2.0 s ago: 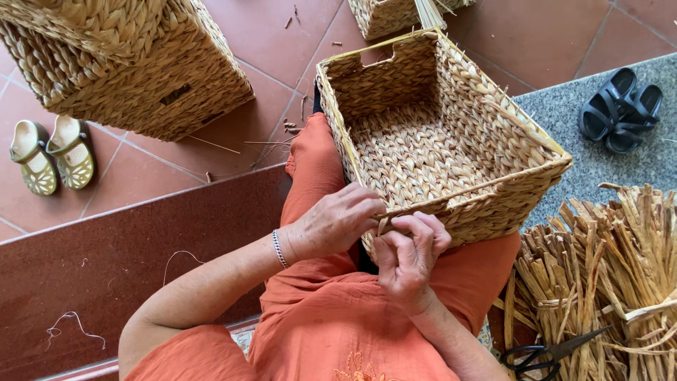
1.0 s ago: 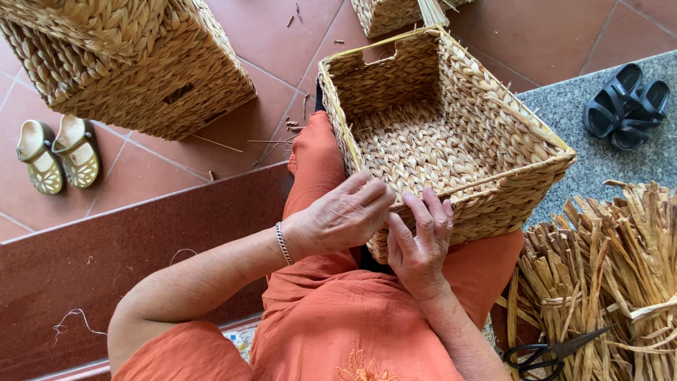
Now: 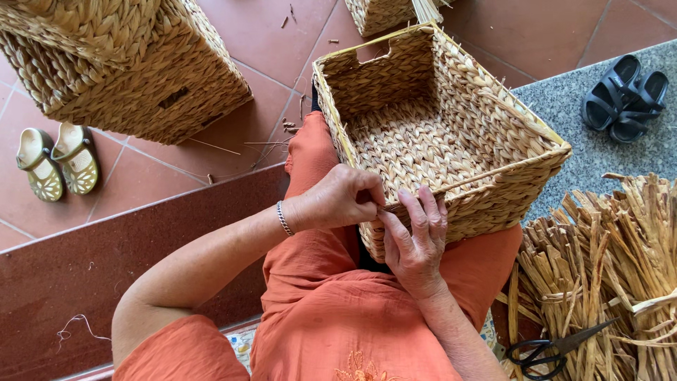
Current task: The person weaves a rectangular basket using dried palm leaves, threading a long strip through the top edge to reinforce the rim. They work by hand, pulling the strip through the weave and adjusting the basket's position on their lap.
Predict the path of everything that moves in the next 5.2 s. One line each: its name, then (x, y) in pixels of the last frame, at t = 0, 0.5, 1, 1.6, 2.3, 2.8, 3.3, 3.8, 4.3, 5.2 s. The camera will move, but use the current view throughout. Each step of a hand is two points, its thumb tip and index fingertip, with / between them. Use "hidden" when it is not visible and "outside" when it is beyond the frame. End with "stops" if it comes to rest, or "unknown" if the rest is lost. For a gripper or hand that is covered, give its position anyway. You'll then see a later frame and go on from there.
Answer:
rectangular woven basket with unfinished rim: (426, 141) (426, 140) (423, 141) (426, 139) (419, 150) (412, 151) (397, 148) (390, 152) (384, 139) (399, 135)
long dried leaf strip: (513, 307) (513, 307) (513, 307) (513, 307) (513, 307) (513, 307) (513, 307) (513, 307) (513, 307) outside
left hand: (376, 209)/(377, 203) (374, 210)/(375, 205) (374, 203)/(377, 196) (373, 218)/(373, 207) (373, 226)/(374, 201) (389, 223)/(379, 219) (447, 225)/(436, 222) (432, 252)/(425, 248) (434, 219)/(423, 220) (449, 227)/(454, 200)
right hand: (388, 222)/(383, 210) (386, 222)/(384, 210) (386, 222)/(385, 216) (378, 216)/(386, 214) (381, 255)/(405, 239) (381, 262)/(442, 229) (430, 264)/(476, 211) (425, 275)/(472, 226) (426, 269)/(465, 228) (489, 340)/(495, 339)

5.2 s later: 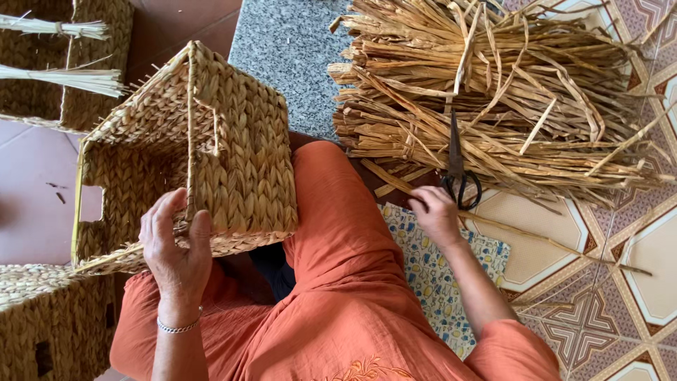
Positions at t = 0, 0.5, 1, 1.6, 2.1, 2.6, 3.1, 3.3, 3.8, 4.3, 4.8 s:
rectangular woven basket with unfinished rim: (185, 164) (198, 171) stops
long dried leaf strip: (497, 224) (496, 227) (408, 241) (295, 225) (163, 275) (142, 282) (132, 287) (151, 278) (131, 284) (168, 311) (193, 292)
left hand: (204, 210)/(181, 193) (288, 255)/(288, 247) (287, 247)/(295, 235) (93, 284)/(105, 272) (213, 248)/(198, 234) (216, 243)/(208, 230) (204, 250)/(188, 245) (214, 244)/(202, 238) (206, 239)/(190, 233) (216, 242)/(201, 243) (209, 236)/(209, 232)
right hand: (410, 200)/(412, 194) (427, 191)/(421, 190) (349, 250)/(348, 241) (402, 195)/(412, 193) (235, 250)/(226, 234) (205, 249)/(199, 249) (210, 238)/(200, 226) (218, 224)/(214, 221) (204, 233)/(194, 227) (211, 235)/(207, 239) (236, 215)/(232, 221)

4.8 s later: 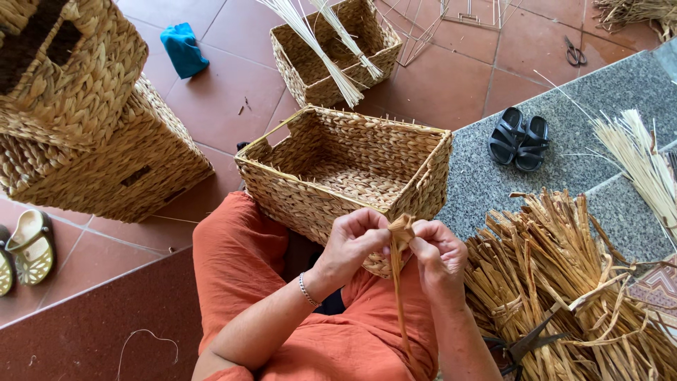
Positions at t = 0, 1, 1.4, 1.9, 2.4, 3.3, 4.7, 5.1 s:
long dried leaf strip: (398, 265) (385, 272) (384, 197) (383, 228) (391, 236) (365, 287) (405, 251) (397, 272)
left hand: (388, 233)/(390, 232) (382, 221)/(378, 218) (245, 176)/(250, 174) (151, 200)/(150, 193) (225, 205)/(206, 191) (353, 282)/(347, 284) (302, 258)/(301, 240) (392, 278)/(392, 272)
right hand: (416, 239)/(411, 240) (399, 234)/(398, 237) (546, 213)/(529, 210) (649, 255)/(638, 260) (521, 244)/(519, 234) (402, 273)/(407, 268) (590, 262)/(592, 268) (539, 299)/(535, 303)

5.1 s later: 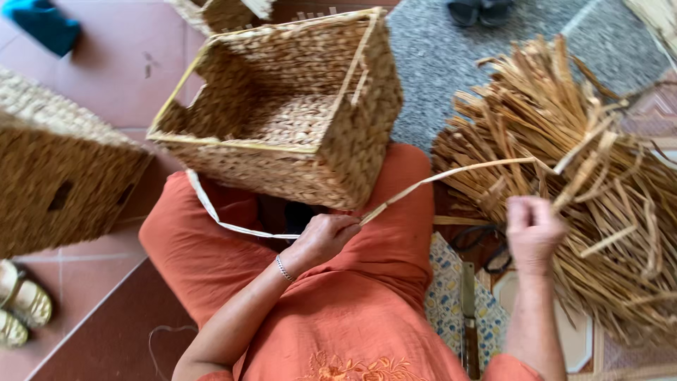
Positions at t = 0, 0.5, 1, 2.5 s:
long dried leaf strip: (362, 222) (386, 204) (393, 180) (376, 159)
large black scissors: (504, 239) (498, 230) (498, 237) (426, 269)
left hand: (358, 231)/(358, 223) (377, 208)/(378, 207) (381, 184)/(386, 188) (366, 161)/(365, 170)
right hand: (520, 198)/(517, 203) (470, 238)/(487, 242) (469, 248)/(506, 241) (447, 288)/(420, 240)

